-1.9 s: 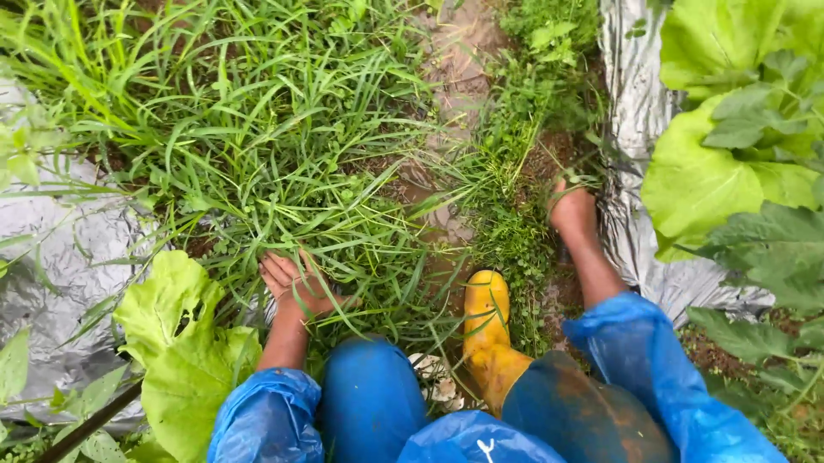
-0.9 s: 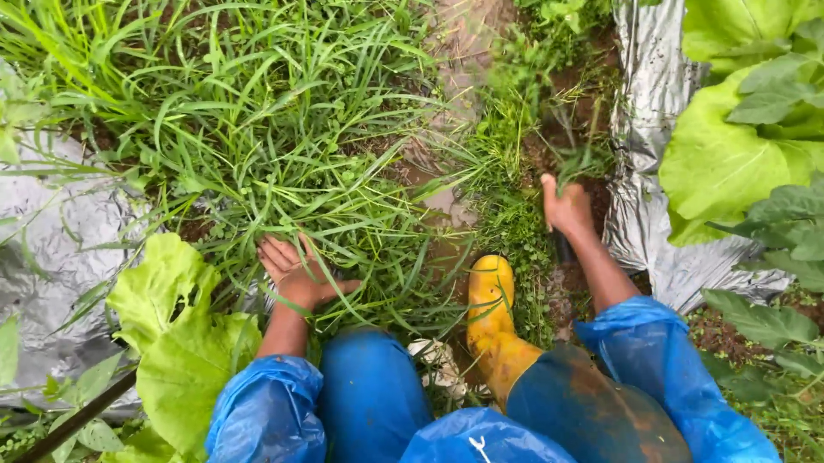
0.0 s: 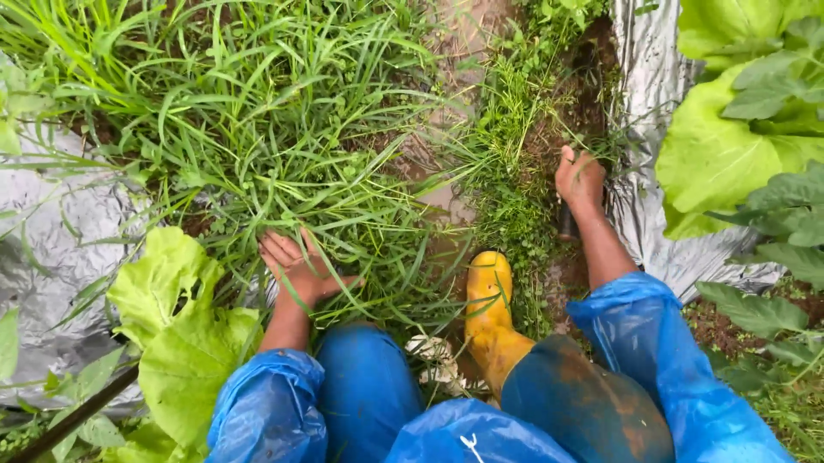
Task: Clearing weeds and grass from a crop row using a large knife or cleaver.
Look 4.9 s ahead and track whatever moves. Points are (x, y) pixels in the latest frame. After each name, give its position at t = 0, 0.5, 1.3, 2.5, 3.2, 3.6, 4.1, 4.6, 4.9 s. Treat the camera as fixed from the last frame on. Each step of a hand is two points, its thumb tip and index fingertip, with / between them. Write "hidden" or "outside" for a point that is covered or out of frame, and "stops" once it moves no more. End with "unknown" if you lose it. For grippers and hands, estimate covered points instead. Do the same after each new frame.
cleaver with black handle: (586, 126) (574, 119) (574, 196) (560, 258) (563, 197) (551, 175) (561, 175) (552, 146) (602, 89)
right hand: (566, 144)/(573, 161) (556, 142)/(543, 168) (561, 241)/(562, 250) (551, 285)/(548, 311) (565, 226)/(556, 251) (552, 209)/(545, 232) (555, 202)/(547, 224) (551, 173)/(540, 195) (593, 117)/(571, 139)

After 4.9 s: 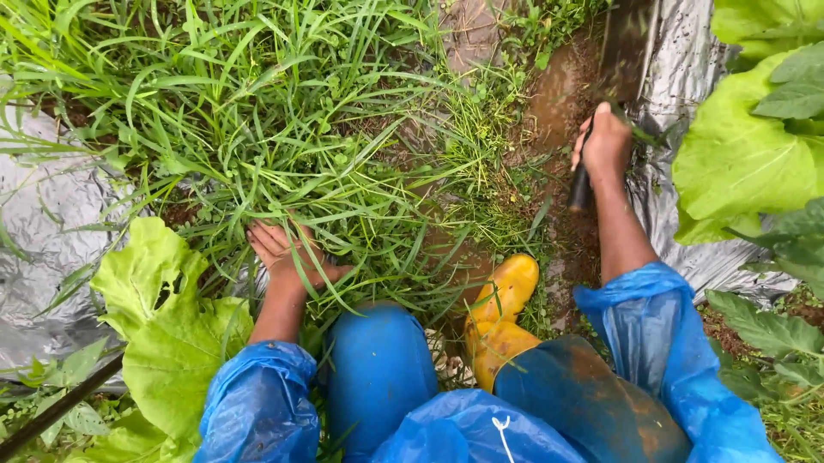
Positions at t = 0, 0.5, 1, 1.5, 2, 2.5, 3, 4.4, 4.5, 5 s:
cleaver with black handle: (621, 75) (604, 80) (614, 67) (569, 88) (577, 97) (541, 120) (538, 140) (625, 322) (610, 313) (597, 305)
left hand: (361, 273)/(291, 210) (359, 274)/(293, 214) (361, 276)/(293, 215) (363, 274)/(294, 215) (364, 271)/(290, 211) (361, 273)/(291, 210) (361, 270)/(292, 208) (354, 254)/(289, 194) (337, 242)/(281, 194) (338, 250)/(287, 196)
right hand: (609, 107)/(583, 129) (590, 109)/(572, 134) (591, 98)/(570, 127) (567, 108)/(550, 132) (573, 129)/(555, 154) (550, 147)/(537, 177) (539, 170)/(528, 198) (612, 377)/(619, 377) (601, 368)/(606, 361) (606, 356)/(606, 355)

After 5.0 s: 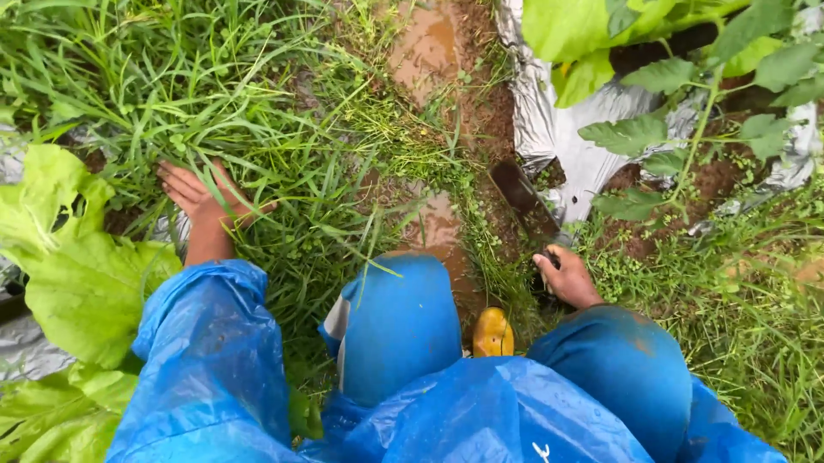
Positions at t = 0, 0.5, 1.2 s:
cleaver with black handle: (528, 212) (503, 182) (478, 184)
left hand: (271, 206)/(210, 159) (234, 165)/(187, 160) (274, 205)/(216, 169)
right hand: (546, 255)/(549, 259) (510, 220)/(508, 230) (489, 227)/(499, 232)

